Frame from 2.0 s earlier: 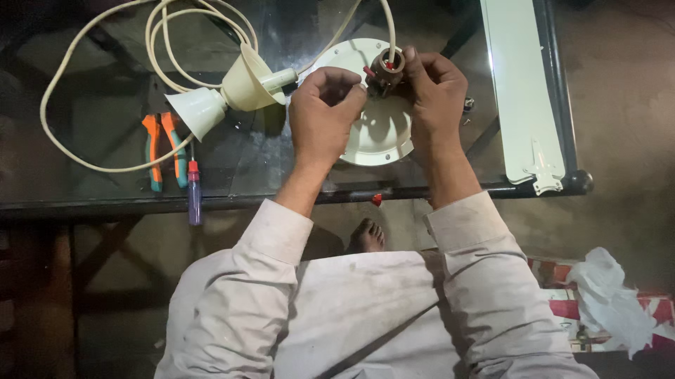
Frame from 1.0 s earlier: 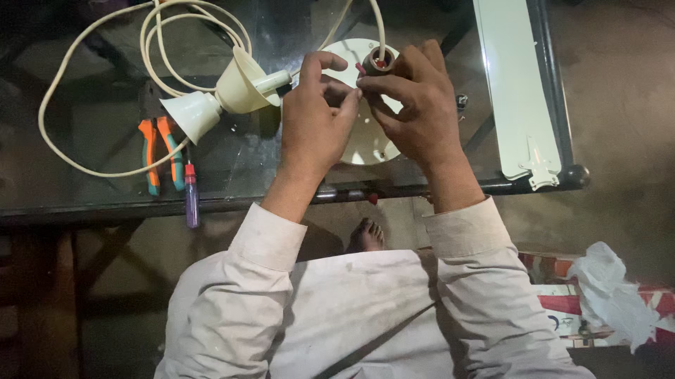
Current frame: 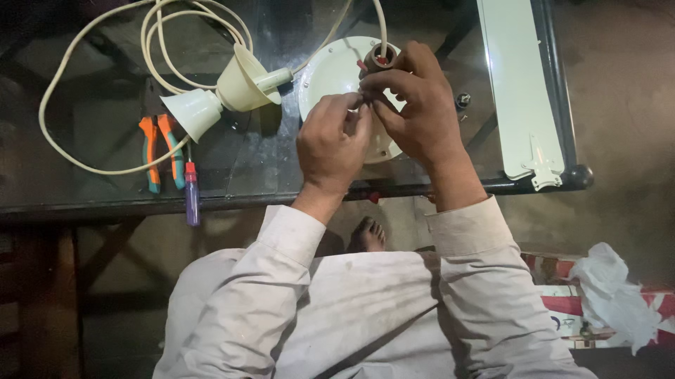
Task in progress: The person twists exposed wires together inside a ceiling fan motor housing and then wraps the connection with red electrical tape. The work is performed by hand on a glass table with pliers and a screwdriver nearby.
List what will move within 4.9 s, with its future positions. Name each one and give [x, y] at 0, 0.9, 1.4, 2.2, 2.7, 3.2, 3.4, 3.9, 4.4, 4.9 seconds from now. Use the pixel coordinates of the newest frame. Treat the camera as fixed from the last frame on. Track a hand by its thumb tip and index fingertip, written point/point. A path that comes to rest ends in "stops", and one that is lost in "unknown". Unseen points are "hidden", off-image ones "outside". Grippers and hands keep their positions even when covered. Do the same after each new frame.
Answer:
thin exposed wire ends: [364, 95] [361, 92] [361, 85] [360, 88] [359, 92] [362, 88] [363, 87] [361, 86] [361, 86] [359, 81]
left hand: [365, 109]/[358, 101] [358, 101]/[351, 97] [350, 104]/[355, 82] [355, 92]/[353, 89] [333, 86]/[329, 76] [354, 97]/[356, 87] [357, 95]/[358, 89] [349, 95]/[354, 82] [352, 98]/[357, 86] [339, 92]/[343, 77]

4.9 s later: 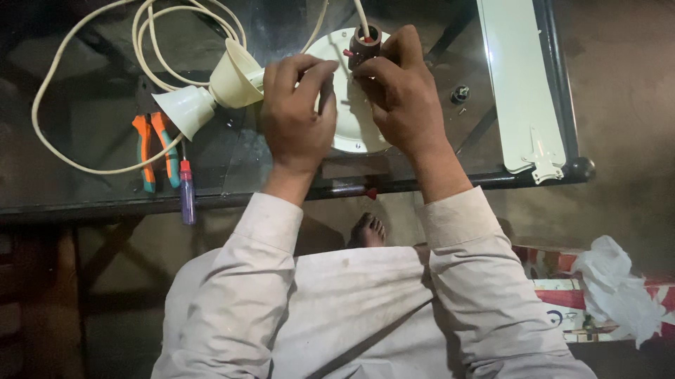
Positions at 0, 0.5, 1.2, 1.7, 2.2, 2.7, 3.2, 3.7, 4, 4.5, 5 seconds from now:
left hand: [329, 84]/[332, 69] [347, 76]/[345, 69] [346, 90]/[351, 79] [345, 82]/[344, 63] [344, 84]/[342, 74] [337, 80]/[337, 69] [342, 77]/[337, 73] [336, 83]/[338, 69] [341, 88]/[342, 72] [345, 86]/[340, 72] [342, 79]/[335, 79]
right hand: [361, 83]/[362, 72] [356, 81]/[361, 73] [358, 77]/[363, 69] [357, 78]/[363, 70] [357, 78]/[358, 66] [356, 81]/[359, 69] [346, 81]/[355, 72] [354, 83]/[356, 73] stops

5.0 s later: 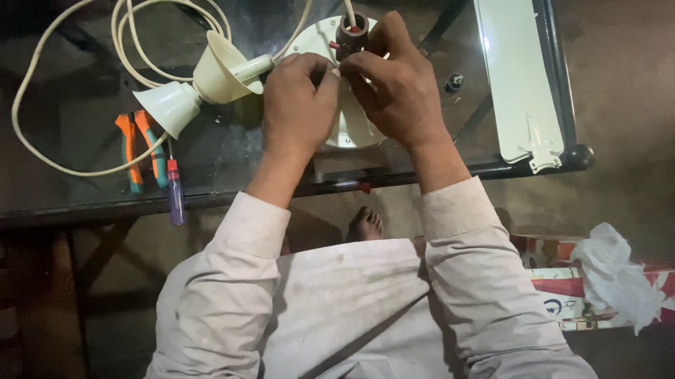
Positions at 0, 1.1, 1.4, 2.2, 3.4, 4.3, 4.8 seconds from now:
left hand: [334, 70]/[327, 71] [323, 75]/[339, 85] [324, 90]/[327, 71] [330, 73]/[338, 65] [340, 78]/[339, 65] [344, 71]/[341, 63] [336, 70]/[330, 56]
right hand: [346, 74]/[349, 67] [349, 73]/[351, 65] [351, 78]/[352, 66] [358, 72]/[357, 61] [353, 67]/[360, 52] [349, 65]/[353, 58] [352, 72]/[354, 60]

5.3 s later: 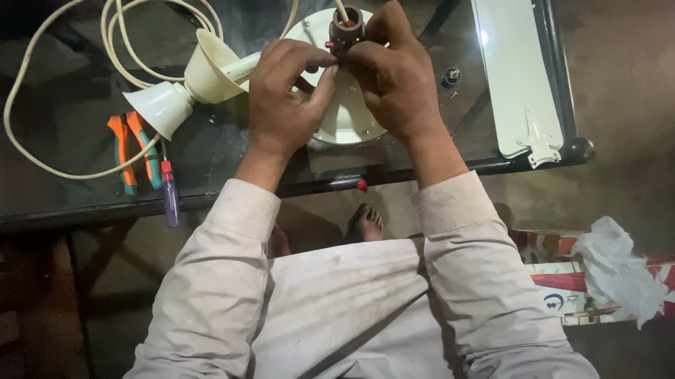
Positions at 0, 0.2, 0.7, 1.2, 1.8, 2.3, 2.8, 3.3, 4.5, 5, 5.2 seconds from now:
left hand: [331, 69]/[328, 61] [333, 67]/[330, 60] [329, 68]/[326, 57] [323, 61]/[323, 43] [324, 61]/[337, 48] [328, 75]/[339, 62] [319, 65]/[334, 57] [327, 74]/[331, 58] [330, 74]/[327, 73] [330, 67]/[333, 78] [331, 66]/[333, 76]
right hand: [349, 64]/[343, 52] [345, 63]/[345, 53] [347, 61]/[352, 51] [346, 62]/[351, 49] [351, 63]/[352, 50] [354, 66]/[351, 48] [347, 60]/[348, 48] [352, 63]/[353, 52] [356, 67]/[351, 53] [354, 71]/[348, 61] [347, 79]/[350, 61]

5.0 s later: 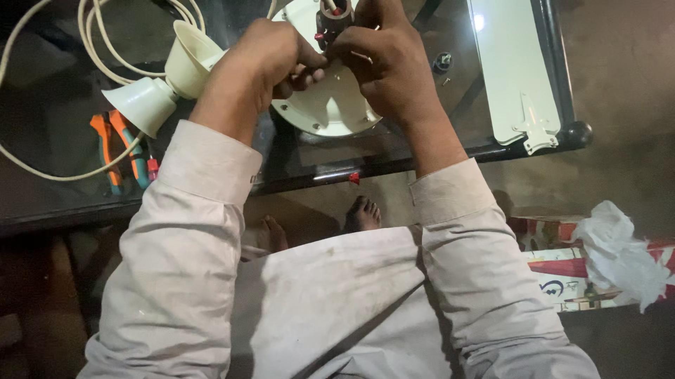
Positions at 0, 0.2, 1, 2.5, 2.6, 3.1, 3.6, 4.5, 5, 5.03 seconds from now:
left hand: [317, 54]/[320, 66] [317, 54]/[319, 64] [313, 61]/[312, 61] [316, 62]/[324, 74] [321, 61]/[321, 65] [294, 61]/[295, 57] [321, 71]/[313, 53] [313, 57]/[322, 63] [308, 54]/[317, 70] [309, 54]/[319, 69]

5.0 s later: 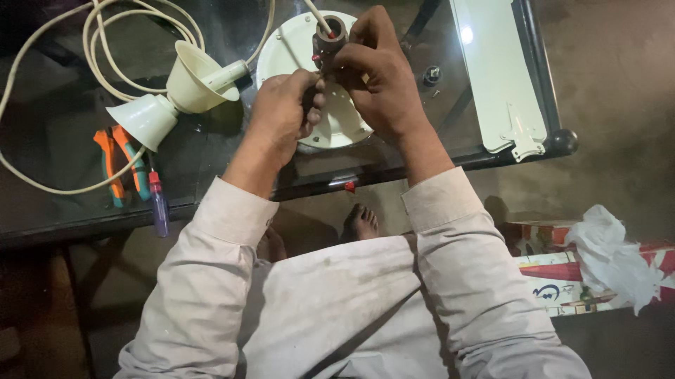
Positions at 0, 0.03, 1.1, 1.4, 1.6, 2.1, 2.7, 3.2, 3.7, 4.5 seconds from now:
left hand: [309, 75]/[318, 89] [310, 75]/[320, 89] [314, 84]/[312, 79] [311, 87]/[313, 76] [316, 79]/[316, 78] [312, 77]/[320, 88] [317, 80]/[320, 87] [319, 99]/[304, 86] [321, 86]/[315, 80] [313, 83]/[323, 85]

